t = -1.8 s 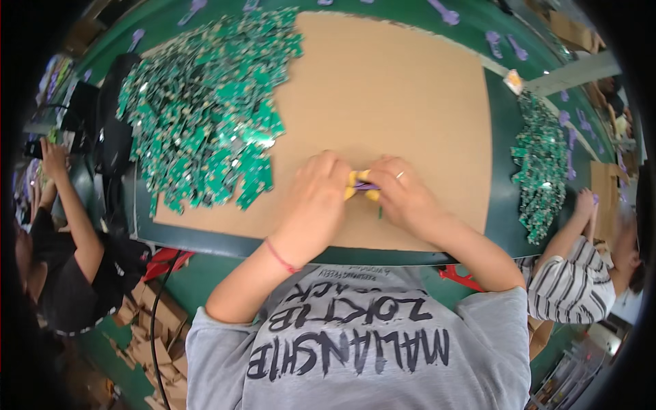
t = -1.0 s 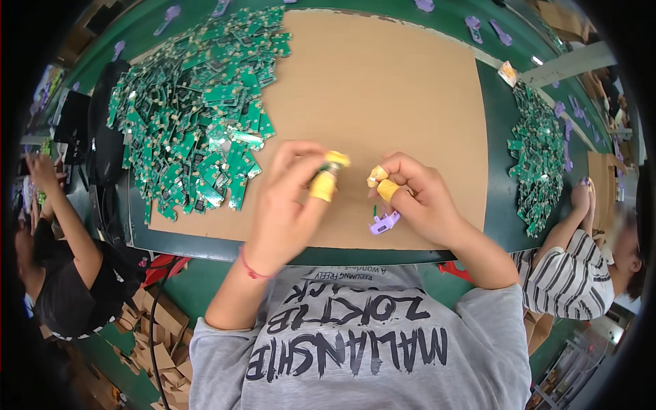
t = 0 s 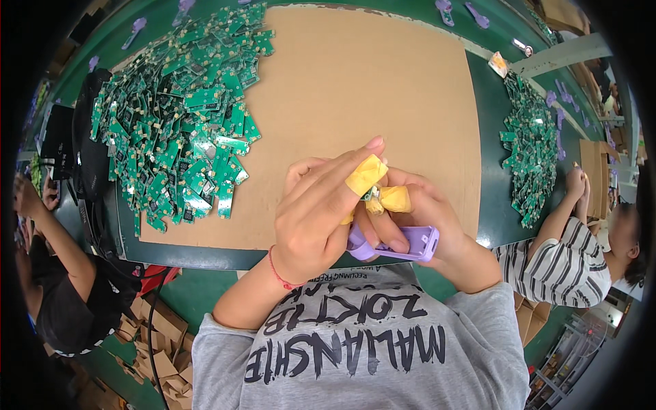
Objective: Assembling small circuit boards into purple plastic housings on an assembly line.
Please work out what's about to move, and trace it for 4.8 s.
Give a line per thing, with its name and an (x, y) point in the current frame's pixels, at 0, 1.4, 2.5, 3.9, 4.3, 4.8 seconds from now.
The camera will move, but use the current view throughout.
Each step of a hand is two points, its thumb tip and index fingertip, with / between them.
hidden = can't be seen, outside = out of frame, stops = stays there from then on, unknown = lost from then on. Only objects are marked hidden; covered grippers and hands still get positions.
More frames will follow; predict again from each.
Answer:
purple plastic fan housing: (394, 244) (358, 188) (349, 171) (347, 169) (319, 155) outside
small green circuit board: (370, 194) (362, 135) (357, 196) (354, 195) (325, 167) hidden
left hand: (350, 195)/(376, 160) (353, 173)/(351, 133) (335, 156)/(327, 115) (337, 161)/(322, 114) (338, 158)/(292, 101) (317, 160)/(280, 101)
right hand: (391, 191)/(365, 200) (386, 154)/(371, 142) (364, 192)/(360, 172) (366, 186)/(364, 160) (335, 180)/(343, 172) outside/(384, 3)

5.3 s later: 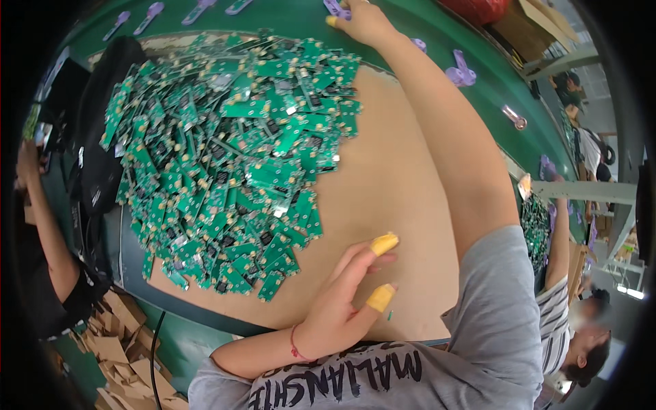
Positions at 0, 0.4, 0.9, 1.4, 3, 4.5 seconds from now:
purple plastic fan housing: (337, 10) (406, 146) (382, 286) (409, 310) (398, 327) (386, 306)
small green circuit board: hidden hidden hidden (321, 231) (391, 276) (382, 294)
left hand: (387, 291)/(387, 239) (395, 312)/(411, 292) (283, 200)/(300, 170) (307, 265)/(327, 246) (388, 314)/(399, 292) (377, 285)/(394, 269)
right hand: (338, 17)/(345, 4) (417, 113)/(408, 91) (387, 280)/(383, 278) (404, 286)/(402, 281) (407, 306)/(422, 309) (408, 326)/(413, 326)

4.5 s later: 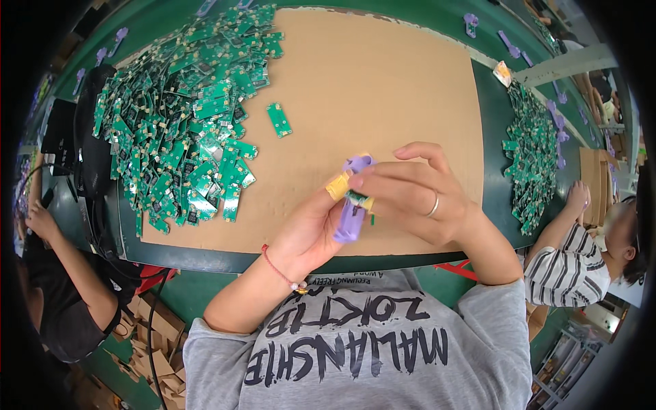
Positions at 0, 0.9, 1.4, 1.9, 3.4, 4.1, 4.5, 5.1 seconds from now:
purple plastic fan housing: (354, 200) (354, 177) (352, 177) (345, 159) outside stops
purple plastic fan housing: hidden hidden hidden hidden (502, 32) (502, 32) (490, 32) (412, 132)
purple plastic fan housing: hidden hidden hidden hidden hidden (399, 44) (441, 85) (441, 85)
purple plastic fan housing: hidden hidden hidden hidden (465, 3) (447, 58) (464, 90) (464, 90)
purple plastic fan housing: hidden hidden hidden hidden (456, 8) (464, 77) (472, 109) (472, 109)
small green circuit board: (357, 197) (363, 204) (359, 202) (353, 199) outside stops
left hand: (340, 180)/(361, 166) (350, 172)/(330, 126) (344, 168)/(324, 123) (348, 169)/(313, 115) outside (398, 44)/(406, 30) (466, 93)/(475, 79) (373, 114)/(379, 95)
right hand: (382, 216)/(382, 208) (376, 196)/(367, 175) (372, 192)/(365, 173) (351, 190)/(355, 181) (456, 13)/(468, 9) (448, 67)/(442, 57) (490, 41)/(493, 32) (399, 146)/(387, 118)

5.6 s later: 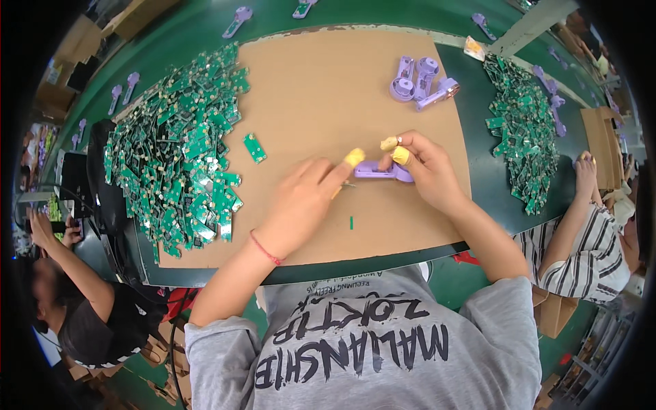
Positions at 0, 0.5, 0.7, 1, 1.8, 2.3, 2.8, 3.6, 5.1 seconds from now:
purple plastic fan housing: (384, 171) (388, 194) (391, 221) (384, 223) (384, 234) (372, 198) (361, 196) (340, 182) (307, 1)
small green circuit board: (346, 184) (333, 192) (350, 186) (371, 181) (369, 177) (366, 174) (384, 156) (350, 202) (311, 7)
left hand: (331, 190)/(342, 171) (329, 195)/(309, 139) (352, 194)/(361, 167) (360, 194)/(375, 164) (349, 206)/(374, 175) (329, 190)/(350, 173) (363, 195)/(343, 141) (340, 176)/(325, 130) (330, 166)/(293, 126)
right hand: (393, 153)/(385, 145) (391, 170)/(384, 171) (391, 190)/(383, 192) (384, 191)/(378, 195) (383, 195)/(374, 202) (359, 202)/(363, 196) (387, 170)/(383, 144) (371, 194)/(361, 177) (331, 12)/(342, 20)

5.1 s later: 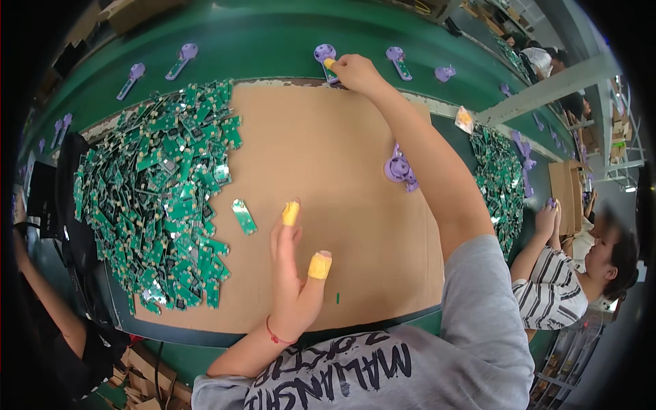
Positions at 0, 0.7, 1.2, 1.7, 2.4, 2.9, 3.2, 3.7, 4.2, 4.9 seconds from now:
purple plastic fan housing: (328, 64) (284, 81) stops
purple plastic fan housing: (445, 73) (428, 61) (316, 266) (336, 297) (354, 313) (346, 322) (340, 325) (337, 328) (334, 330) (331, 304)
small green circuit board: (331, 73) (283, 83) stops
small green circuit board: (244, 216) (244, 216) (249, 203) (296, 258) (328, 279) (334, 294) (332, 296) (337, 303) (330, 301) (348, 293)
left hand: (325, 254)/(288, 206) (356, 284)/(365, 256) (246, 208)/(236, 191) (299, 269)/(301, 249) (328, 283)/(332, 258) (325, 295)/(326, 275) (324, 299)/(323, 284) (330, 306)/(328, 297) (316, 293)/(325, 277) (321, 269)/(329, 240)
right hand: (331, 61)/(339, 70) (430, 69)/(438, 60) (342, 277)/(326, 266) (340, 283)/(334, 275) (350, 282)/(346, 279) (353, 289)/(358, 290) (350, 290)/(358, 291) (343, 301)/(350, 290) (342, 301)/(339, 295) (363, 279)/(355, 274)

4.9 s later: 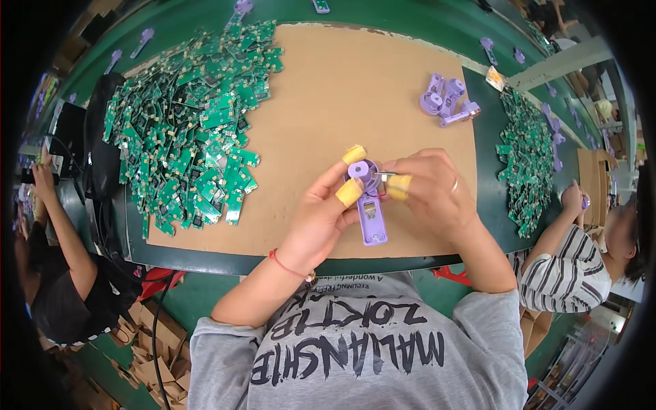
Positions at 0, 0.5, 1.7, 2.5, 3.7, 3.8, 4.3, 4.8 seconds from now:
purple plastic fan housing: (367, 201) (365, 190) (361, 164) (361, 8) (312, 6) stops
purple plastic fan housing: (520, 55) (520, 55) (520, 55) (520, 55) (340, 151) (345, 169) (396, 207) (407, 222)
small green circuit board: (387, 179) (401, 212) (375, 183) (365, 15) (312, 9) stops
small green circuit board: hidden hidden hidden hidden hidden hidden (305, 152) (368, 191)
left hand: (357, 179)/(366, 158) (360, 189)/(356, 146) (358, 172)/(309, 110) (343, 150)/(314, 110) (265, 176)/(274, 152) (243, 167)/(257, 149) (317, 162)/(320, 137) (360, 201)/(378, 166)
right hand: (399, 195)/(393, 179) (398, 213)/(391, 189) (373, 191)/(373, 188) (364, 19)/(372, 30) (397, 151)/(381, 143) (378, 182)/(369, 171) (380, 190)/(374, 186) (388, 209)/(384, 199)

